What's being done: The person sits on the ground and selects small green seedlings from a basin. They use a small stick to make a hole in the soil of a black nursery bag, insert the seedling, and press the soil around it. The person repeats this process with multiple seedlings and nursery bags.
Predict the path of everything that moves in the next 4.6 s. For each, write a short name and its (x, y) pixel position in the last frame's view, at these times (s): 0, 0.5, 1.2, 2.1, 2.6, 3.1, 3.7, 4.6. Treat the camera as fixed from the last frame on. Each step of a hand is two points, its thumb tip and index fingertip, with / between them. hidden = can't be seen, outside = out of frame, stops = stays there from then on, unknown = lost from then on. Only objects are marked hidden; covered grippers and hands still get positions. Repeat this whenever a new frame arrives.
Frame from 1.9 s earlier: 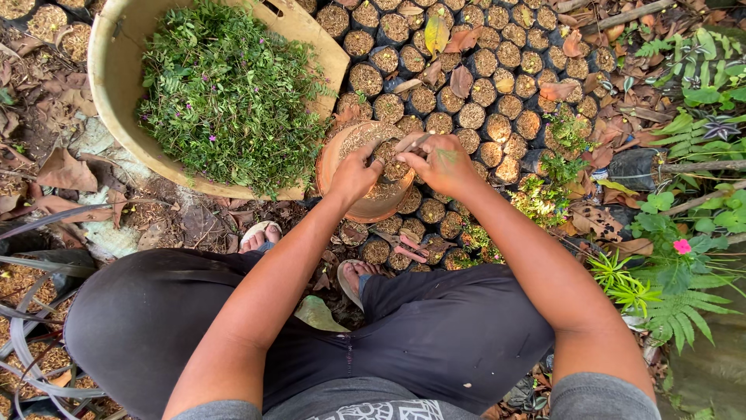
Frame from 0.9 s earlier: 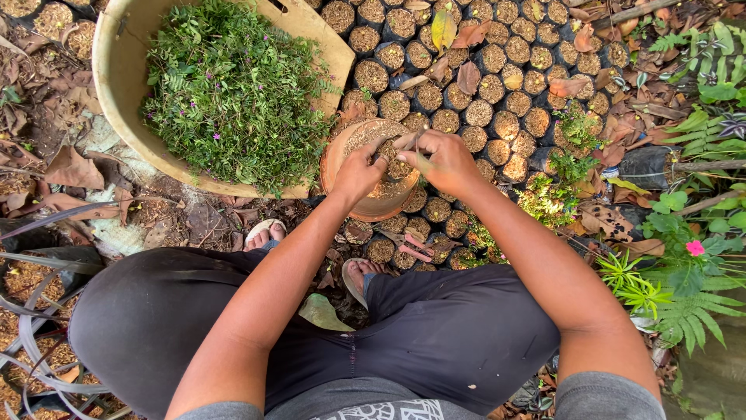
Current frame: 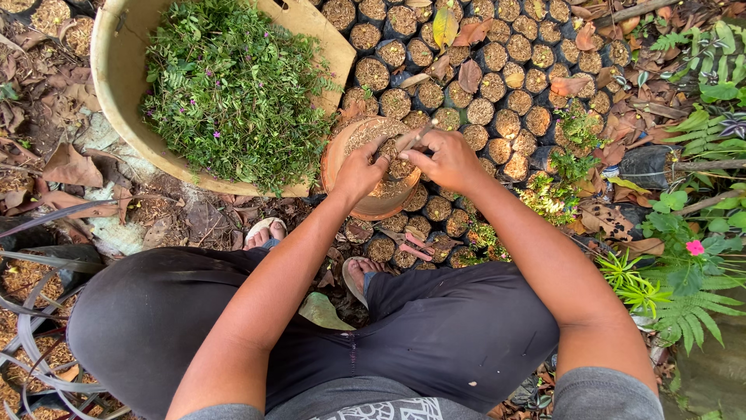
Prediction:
small wooden stick: (421, 135) (439, 67) (386, 113) (352, 120) stops
bunch of green seedlings: hidden hidden hidden hidden hidden (167, 51) (207, 59) (220, 52)
left hand: (387, 158)/(384, 133) (387, 155)/(381, 133) (290, 154)/(293, 151) (155, 67)/(169, 63) (214, 98)/(197, 66) (154, 55)/(151, 47) (203, 53)/(206, 48) (208, 51)/(226, 52)
right hand: (403, 156)/(400, 144) (439, 106)/(437, 86) (410, 132)/(408, 129) (396, 82)/(397, 81) (316, 216)/(313, 201) (324, 187)/(322, 179) (224, 74)/(228, 64) (223, 53)/(236, 47)

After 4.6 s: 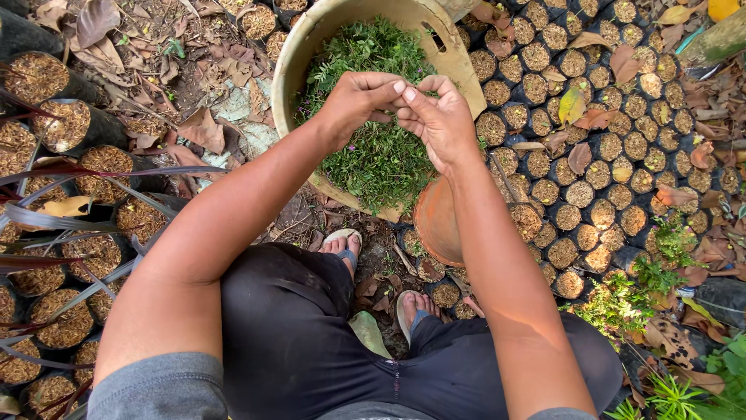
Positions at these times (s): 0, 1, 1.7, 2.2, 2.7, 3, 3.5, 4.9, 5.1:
bunch of green seedlings: (407, 87) (373, 125) (391, 137) (390, 137) (394, 128) (400, 125) (386, 117) (360, 100) (361, 100)
left hand: (401, 85)/(409, 87) (364, 135)/(365, 141) (374, 141)/(375, 144) (380, 146)/(381, 150) (385, 145)/(387, 149) (391, 152)/(385, 158) (376, 137)/(369, 149) (347, 117)/(343, 125) (345, 118)/(343, 127)
right hand: (411, 90)/(421, 87) (403, 149)/(392, 128) (398, 151)/(403, 123) (394, 145)/(402, 118) (393, 141)/(413, 111) (393, 136)/(419, 104) (435, 113)/(433, 113) (395, 144)/(396, 139) (409, 120)/(408, 118)

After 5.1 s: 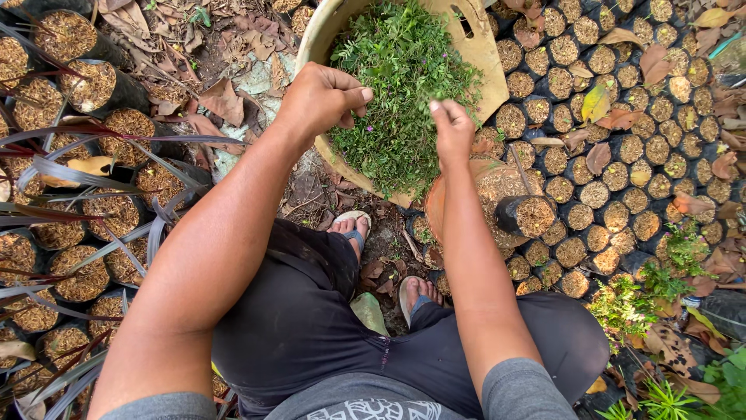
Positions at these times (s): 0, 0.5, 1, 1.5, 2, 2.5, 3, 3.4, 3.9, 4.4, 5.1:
bunch of green seedlings: (388, 76) (401, 81) (405, 88) (413, 90) (429, 70) (410, 60) (382, 40) (382, 39) (377, 41) (388, 70) (407, 74)
left hand: (370, 93)/(367, 103) (390, 107)/(392, 113) (396, 119)/(398, 126) (401, 124)/(396, 142) (406, 108)/(399, 114) (392, 102)/(385, 107) (375, 76)/(369, 80) (373, 77)/(367, 82) (369, 82)/(363, 81) (376, 108)/(376, 114) (379, 101)/(378, 113)
right hand: (432, 105)/(431, 103) (423, 96)/(421, 89) (410, 103)/(411, 97) (409, 112)/(399, 108) (414, 90)/(411, 90) (411, 102)/(408, 88) (387, 104)/(396, 102) (405, 88)/(408, 85) (441, 95)/(443, 91) (437, 118)/(440, 112) (435, 121)/(436, 129)

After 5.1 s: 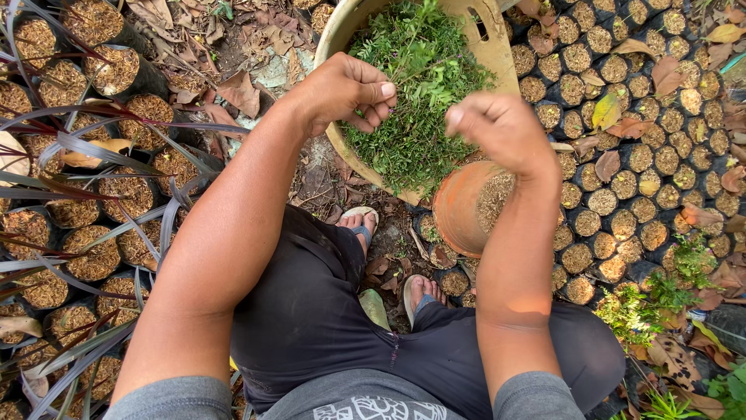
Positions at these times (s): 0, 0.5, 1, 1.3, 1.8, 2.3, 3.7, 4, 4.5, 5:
bunch of green seedlings: (422, 64) (451, 78) (468, 53) (432, 36) (410, 23) (398, 14) (421, 53) (435, 61) (414, 52) (403, 54)
left hand: (394, 90)/(392, 102) (415, 106)/(412, 122) (428, 86)/(417, 94) (406, 65)/(398, 80) (388, 60)/(382, 78) (372, 58)/(366, 72) (404, 97)/(406, 106) (407, 101)/(401, 115) (393, 91)/(389, 107) (401, 86)/(399, 102)
right hand: (448, 110)/(448, 119) (429, 99)/(419, 94) (441, 76)/(436, 81) (456, 80)/(455, 73) (440, 87)/(441, 83) (394, 68)/(398, 66) (437, 80)/(436, 75) (446, 77)/(443, 71) (491, 66)/(486, 67) (433, 78)/(432, 74)

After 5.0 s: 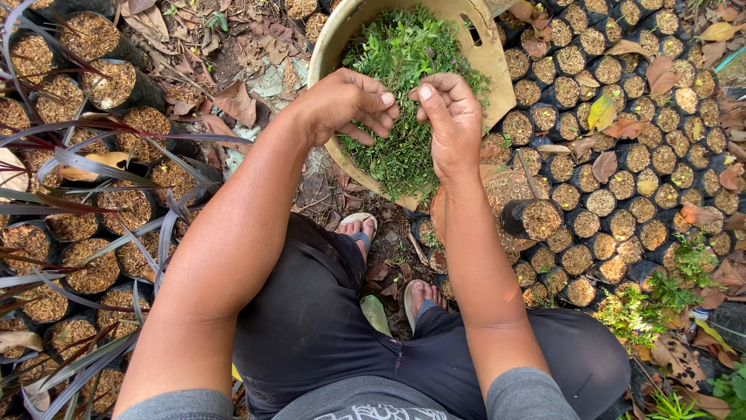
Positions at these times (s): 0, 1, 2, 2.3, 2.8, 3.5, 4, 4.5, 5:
bunch of green seedlings: (394, 64) (449, 72) (412, 44) (404, 41) (386, 26) (403, 28) (424, 32) (473, 62) (515, 83)
left hand: (393, 97)/(392, 112) (419, 105)/(410, 125) (399, 96)/(395, 99) (392, 91)/(387, 95) (383, 70)/(380, 80) (401, 73)/(403, 78) (423, 73)/(434, 77) (455, 110)/(458, 120) (483, 123)/(480, 141)
right hand: (425, 88)/(424, 83) (426, 99)/(423, 95) (420, 103)/(423, 96) (407, 91)/(409, 86) (427, 104)/(427, 96) (459, 78)/(458, 66) (422, 96)/(426, 80) (473, 99)/(468, 100) (502, 115)/(496, 112)

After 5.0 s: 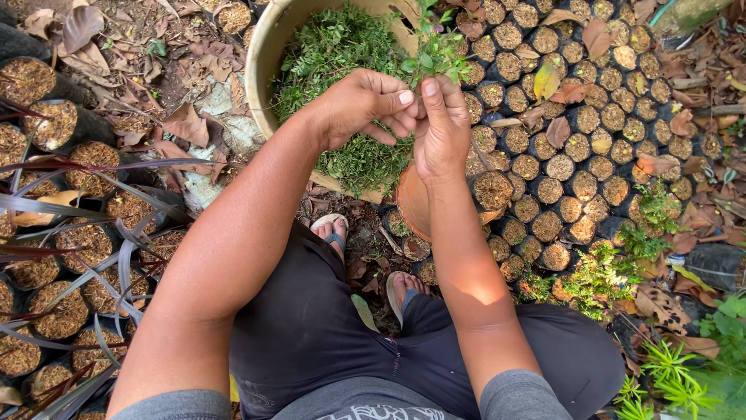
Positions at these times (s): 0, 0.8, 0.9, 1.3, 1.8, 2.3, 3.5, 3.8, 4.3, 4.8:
bunch of green seedlings: (435, 50) (592, 127) (590, 136) (550, 179) (534, 184) (517, 211) (498, 186) (500, 184) (487, 191) (487, 189)
left hand: (413, 95)/(415, 113) (545, 146)/(521, 163) (544, 158)/(522, 171) (514, 190)/(506, 187) (481, 176)/(490, 176) (478, 181)/(488, 181) (476, 178)/(487, 177) (477, 191)/(486, 178) (468, 191)/(461, 184) (465, 189)/(458, 188)
right hand: (431, 84)/(426, 83) (555, 143)/(558, 135) (560, 152)/(561, 149) (536, 188)/(535, 182) (517, 190)/(518, 182) (512, 205)/(507, 196) (514, 195)/(513, 184) (511, 206)/(515, 178) (497, 207)/(496, 203) (504, 212)/(500, 204)

